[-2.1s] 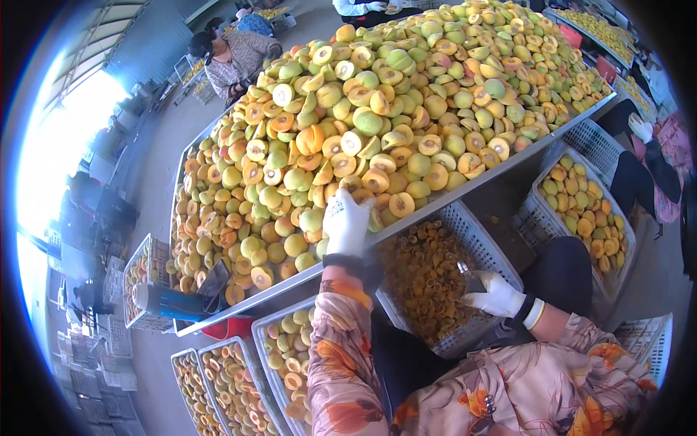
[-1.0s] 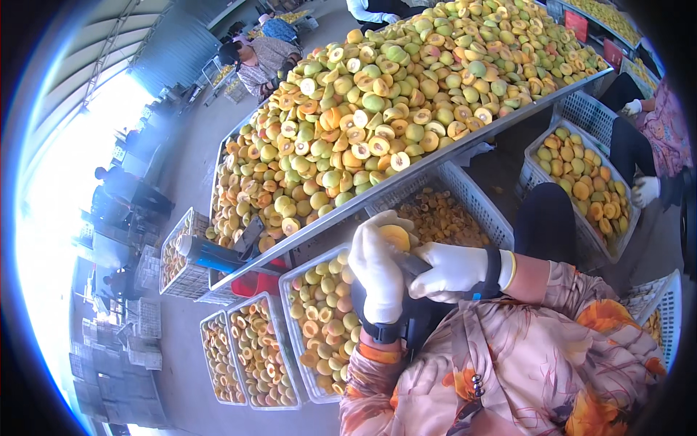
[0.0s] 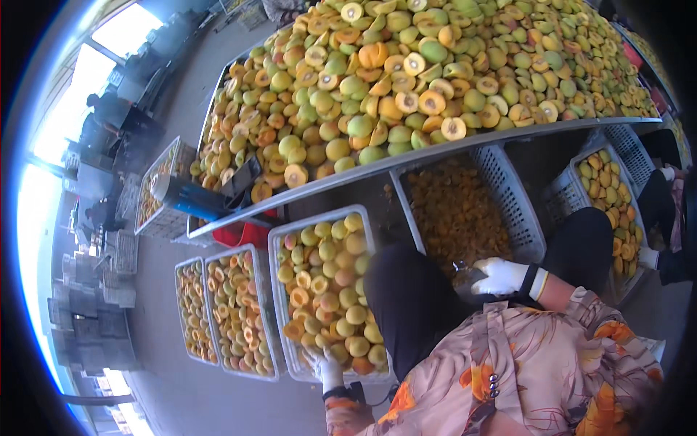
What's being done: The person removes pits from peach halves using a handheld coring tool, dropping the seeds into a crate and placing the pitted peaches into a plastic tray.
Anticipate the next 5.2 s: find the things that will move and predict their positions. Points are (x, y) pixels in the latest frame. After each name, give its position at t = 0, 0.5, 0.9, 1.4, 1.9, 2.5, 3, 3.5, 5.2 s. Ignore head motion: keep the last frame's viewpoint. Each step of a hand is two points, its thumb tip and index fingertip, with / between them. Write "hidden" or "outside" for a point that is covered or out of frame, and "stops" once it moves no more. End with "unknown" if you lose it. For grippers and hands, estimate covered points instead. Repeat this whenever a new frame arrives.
metal coring tool: (468, 274) (473, 254) (478, 242) (475, 196) (471, 247) (468, 273) (495, 267) (513, 247) (472, 203)
yellow peach half: (431, 102) (431, 102) (430, 105) (450, 164) (464, 219) (463, 246) (491, 240) (347, 272) hidden
yellow peach half: (407, 101) (407, 101) (407, 101) (407, 101) (407, 101) (407, 101) (407, 101) (407, 101) (457, 170)
left hand: (328, 343)/(306, 342) (348, 172)/(342, 163) (435, 110)/(423, 91) (456, 160)/(458, 152) (440, 201)/(444, 181) (432, 218)/(457, 200) (476, 211)/(497, 208) (323, 260)/(338, 256) (446, 176)/(443, 156)
right hand: (473, 287)/(477, 275) (475, 265)/(479, 256) (480, 255)/(481, 245) (473, 217)/(478, 191) (469, 259)/(479, 237) (464, 299)/(457, 269) (488, 296)/(477, 278) (517, 280)/(515, 272) (467, 221)/(476, 199)

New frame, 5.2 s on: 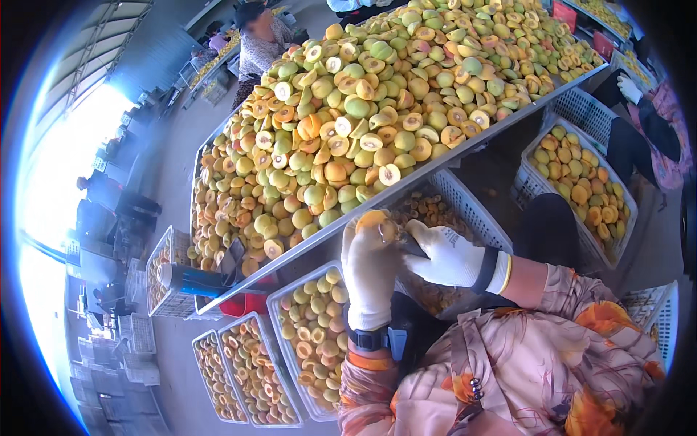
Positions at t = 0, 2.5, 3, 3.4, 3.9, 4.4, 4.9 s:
metal coring tool: (405, 242) (453, 269) (454, 269) (445, 260) (414, 239) (406, 279) (412, 304)
yellow-orange peach half: hidden hidden (324, 158) (334, 178) (344, 205) (373, 263) (375, 283)
left hand: (369, 230)/(370, 211) (299, 380)/(298, 381) (346, 178)/(328, 168) (343, 180)/(325, 174) (338, 207)/(340, 197) (352, 262)/(366, 244) (359, 293)/(355, 260)
right hand: (404, 258)/(408, 238) (464, 280)/(468, 268) (456, 276)/(460, 264) (447, 268)/(450, 255) (419, 256)/(422, 237) (407, 294)/(406, 269) (414, 332)/(411, 311)

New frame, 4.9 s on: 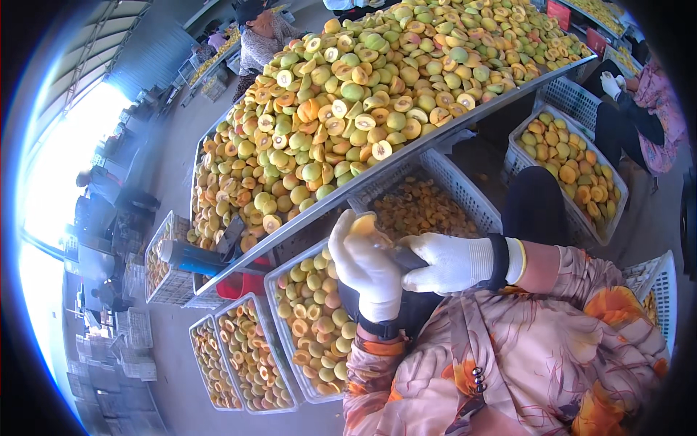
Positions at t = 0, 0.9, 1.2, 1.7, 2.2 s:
metal coring tool: (402, 255) (408, 257) (412, 255) (417, 253) (448, 236)
yellow-orange peach half: (366, 228) (375, 227) (384, 228) (393, 225) (293, 360)
left hand: (351, 234)/(347, 210) (354, 239)/(352, 206) (361, 232)/(374, 206) (369, 221)/(392, 205) (288, 356)/(294, 355)
right hand: (405, 281)/(402, 264) (412, 278)/(405, 263) (424, 287)/(432, 283) (429, 280)/(438, 278) (458, 249)/(460, 240)

